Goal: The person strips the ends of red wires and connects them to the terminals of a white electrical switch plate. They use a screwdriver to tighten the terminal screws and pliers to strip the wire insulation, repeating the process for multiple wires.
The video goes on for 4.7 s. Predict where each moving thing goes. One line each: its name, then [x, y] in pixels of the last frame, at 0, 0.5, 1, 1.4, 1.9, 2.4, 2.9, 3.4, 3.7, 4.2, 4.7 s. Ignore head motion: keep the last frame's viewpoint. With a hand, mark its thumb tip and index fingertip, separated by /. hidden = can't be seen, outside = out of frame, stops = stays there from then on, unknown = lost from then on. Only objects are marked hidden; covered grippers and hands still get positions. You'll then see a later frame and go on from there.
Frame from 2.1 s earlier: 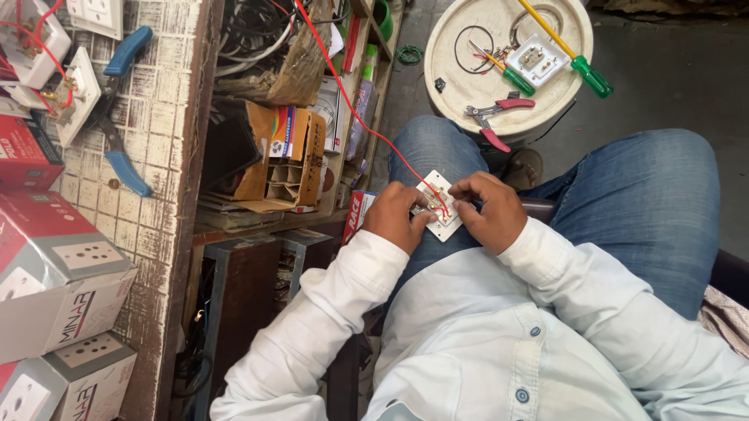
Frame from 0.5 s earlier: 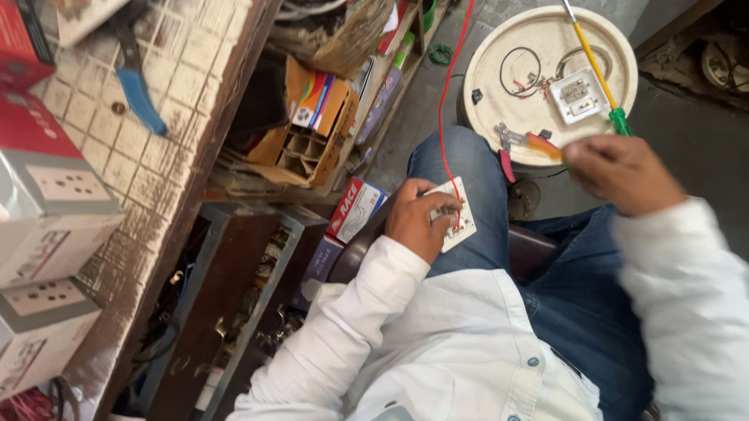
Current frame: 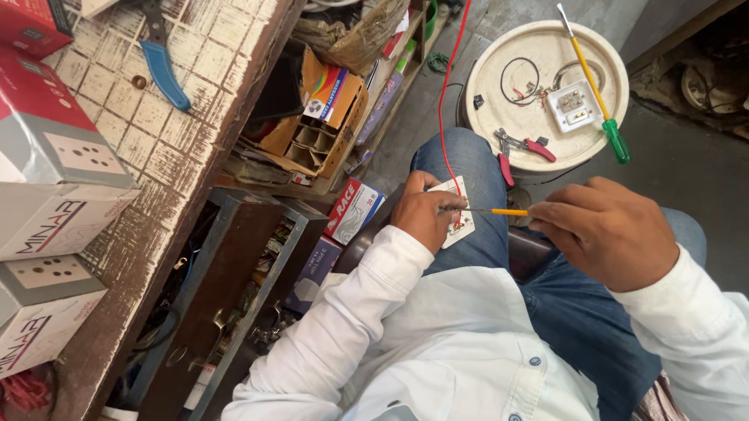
long red wire: [442, 99] [448, 100] [446, 101] [456, 99] [451, 103] [455, 101] [457, 103] [450, 99] [456, 102] [430, 95] [438, 69]
small yellow and green screwdriver: [517, 213] [522, 223] [524, 223] [526, 225] [516, 231] [515, 230] [522, 226] [527, 229] [518, 227] [541, 232] hidden
left hand: [457, 216]/[463, 204] [457, 216]/[463, 206] [458, 218]/[464, 207] [461, 221]/[467, 210] [460, 217]/[466, 211] [459, 222]/[470, 206] [465, 218]/[473, 210] [463, 219]/[470, 210] [460, 223]/[472, 193] [446, 210]/[441, 153] [456, 184]/[467, 165]
right hand: [538, 229]/[534, 212] [535, 239]/[538, 222] [533, 242]/[540, 219] [527, 244]/[540, 219] [525, 245]/[541, 238] [525, 248]/[522, 231] [547, 247]/[531, 224] [536, 250]/[531, 224] [540, 250]/[527, 226] [555, 247]/[554, 235] [512, 232]/[521, 223]

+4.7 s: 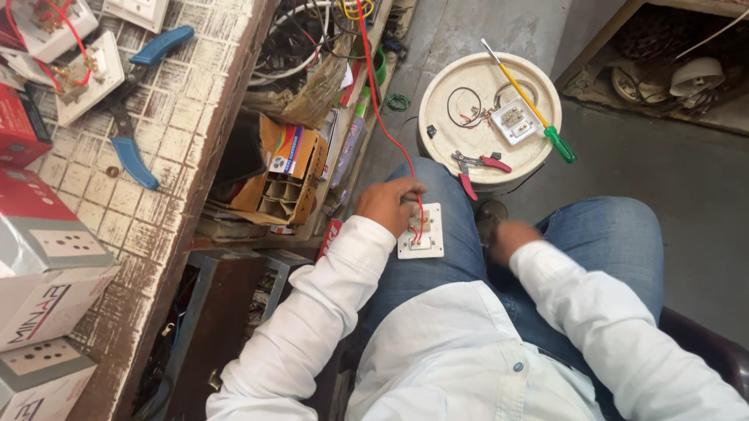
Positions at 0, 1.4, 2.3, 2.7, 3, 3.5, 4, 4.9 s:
white switch plate with red wiring: [420, 230] [432, 235] [426, 247] [429, 243] [425, 249] [431, 251] [443, 250] [446, 248]
long red wire: [377, 111] [335, 81] [227, 191] [254, 142] [266, 94] [264, 108] [270, 87] [271, 92]
red-handled wire stripper pliers: [473, 167] [473, 167] [473, 167] [473, 167] [473, 167] [473, 167] [469, 168] [481, 207]
left hand: [416, 209]/[422, 190] [406, 195]/[391, 193] [397, 229]/[396, 220] [421, 238]/[419, 230] [420, 233]/[411, 232] [418, 239]/[417, 232] [413, 244]/[420, 238] [422, 245]/[419, 238]
right hand: [487, 242]/[494, 232] [446, 225]/[445, 223] [443, 238]/[445, 230] [450, 230]/[441, 231] [467, 230]/[464, 240] [468, 220]/[464, 226] [470, 210]/[473, 155] [475, 246]/[467, 205]

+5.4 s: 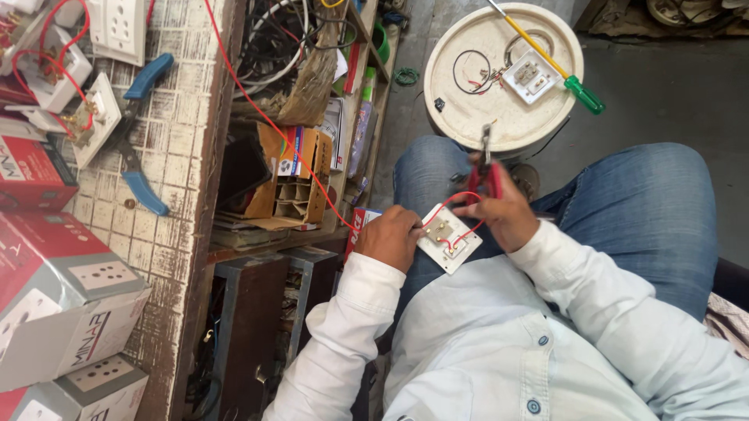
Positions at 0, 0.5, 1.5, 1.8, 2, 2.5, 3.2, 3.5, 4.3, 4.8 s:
white switch plate with red wiring: [448, 239] [436, 234] [449, 229] [447, 230] [448, 228] [452, 224] [447, 216] stops
long red wire: [269, 122] [267, 124] [244, 116] [241, 114] [239, 110] [250, 109] [238, 102] [239, 113] stops
red-handled wire stripper pliers: [486, 167] [475, 170] [540, 173] [534, 175] [551, 192] [458, 248] [451, 260] [449, 251] [467, 231] [466, 228]
left hand: [423, 234]/[416, 229] [425, 232]/[419, 225] [424, 218]/[421, 217] [423, 219]/[420, 218] [420, 217]/[416, 216] [420, 223]/[417, 221] [419, 232]/[410, 226] [404, 219]/[431, 206] [432, 218]/[434, 204] [441, 216]/[428, 219]
right hand: [480, 209]/[474, 160] [477, 217]/[462, 168] [547, 199]/[507, 177] [527, 204]/[507, 176] [518, 239]/[528, 177] [459, 293]/[442, 234] [463, 291]/[439, 236] [475, 279]/[436, 254] [488, 259]/[462, 193] [488, 250]/[466, 202]

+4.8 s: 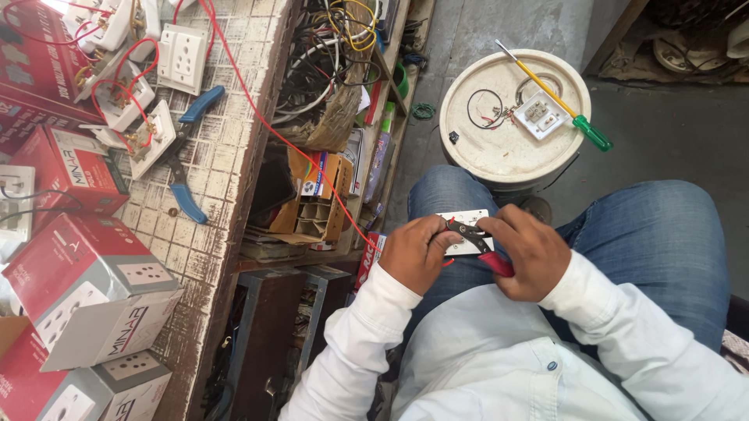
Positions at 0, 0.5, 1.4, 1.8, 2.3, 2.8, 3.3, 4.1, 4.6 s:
white switch plate with red wiring: [465, 232] [473, 226] [470, 222] [477, 218] [465, 220] [450, 245] [444, 257] [449, 257] [447, 247]
long red wire: [272, 130] [252, 145] [283, 123] [247, 163] [266, 138] [252, 148] [271, 132] [284, 121] [266, 132]
red-handled wire stripper pliers: [481, 244] [496, 238] [480, 249] [481, 246] [512, 158] [528, 154] stops
left hand: [457, 235]/[443, 237] [432, 221]/[423, 237] [430, 232]/[426, 233] [472, 242]/[431, 239] [443, 232]/[409, 248] [410, 210]/[423, 222] [433, 227]/[450, 223] [450, 232]/[446, 234] [445, 242]/[445, 244]
right hand: [501, 271]/[480, 223] [500, 280]/[485, 217] [495, 282]/[471, 220] [489, 286]/[466, 229] [499, 184]/[521, 148] [472, 245]/[472, 232] [451, 222]/[443, 214] [461, 243]/[463, 240] [468, 248]/[464, 238]

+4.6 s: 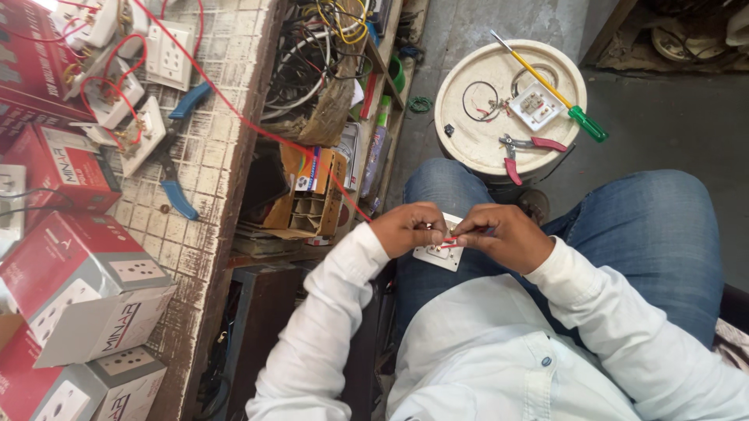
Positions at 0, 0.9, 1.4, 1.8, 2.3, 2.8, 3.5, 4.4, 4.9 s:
white switch plate with red wiring: [440, 242] [450, 259] [452, 260] [450, 261] [447, 262] [446, 263] [449, 269] [453, 264] [435, 238]
long red wire: [258, 130] [215, 179] [245, 148] [223, 166] [240, 147] [239, 152] [230, 165] [233, 167] [229, 210]
left hand: [439, 237]/[439, 239] [432, 255]/[439, 247] [435, 256]/[440, 248] [436, 259]/[441, 250] [434, 257]/[437, 249] [433, 261]/[434, 248] [431, 260]/[436, 252] [447, 272]/[434, 245] [437, 242]/[428, 229]
right hand: [461, 242]/[457, 233] [462, 260]/[461, 256] [456, 257]/[460, 251] [455, 256]/[457, 253] [455, 258]/[459, 255] [452, 263]/[456, 261] [451, 263]/[456, 255] [516, 242]/[521, 241] [530, 210]/[515, 183]

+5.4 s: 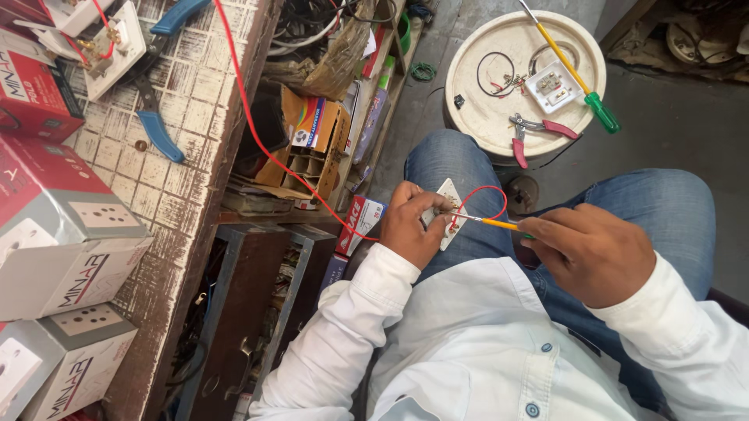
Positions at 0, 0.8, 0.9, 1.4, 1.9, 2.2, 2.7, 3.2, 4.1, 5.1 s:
white switch plate with red wiring: [446, 214] [448, 215] [449, 214] [450, 214] [447, 212] [450, 211] [445, 213] [366, 145] outside outside
long red wire: [258, 140] [259, 133] [262, 130] [242, 141] [242, 143] [227, 131] [253, 122] [260, 119] [255, 55] [265, 26]
small yellow and green screwdriver: [507, 226] [511, 231] [507, 228] [503, 225] [516, 204] [496, 188] [507, 172] [479, 58] [573, 103] [536, 101]
white square socket module: [552, 88] [552, 88] [552, 88] [552, 88] [552, 88] [552, 88] [552, 88] [552, 88] [552, 88] [523, 104]
left hand: [446, 220]/[447, 208] [447, 221]/[451, 212] [446, 221]/[451, 213] [446, 221]/[453, 210] [444, 216]/[437, 196] [445, 213]/[439, 205] [439, 213]/[436, 203] [422, 199]/[423, 182] [450, 202]/[447, 196] [455, 203]/[444, 193]
right hand: [530, 245]/[522, 225] [525, 252]/[523, 226] [531, 249]/[520, 225] [532, 243]/[517, 223] [531, 223]/[528, 201] [490, 208]/[496, 191] [495, 184]/[489, 184] [451, 94]/[450, 102] [565, 103]/[576, 91] [542, 106]/[548, 91]

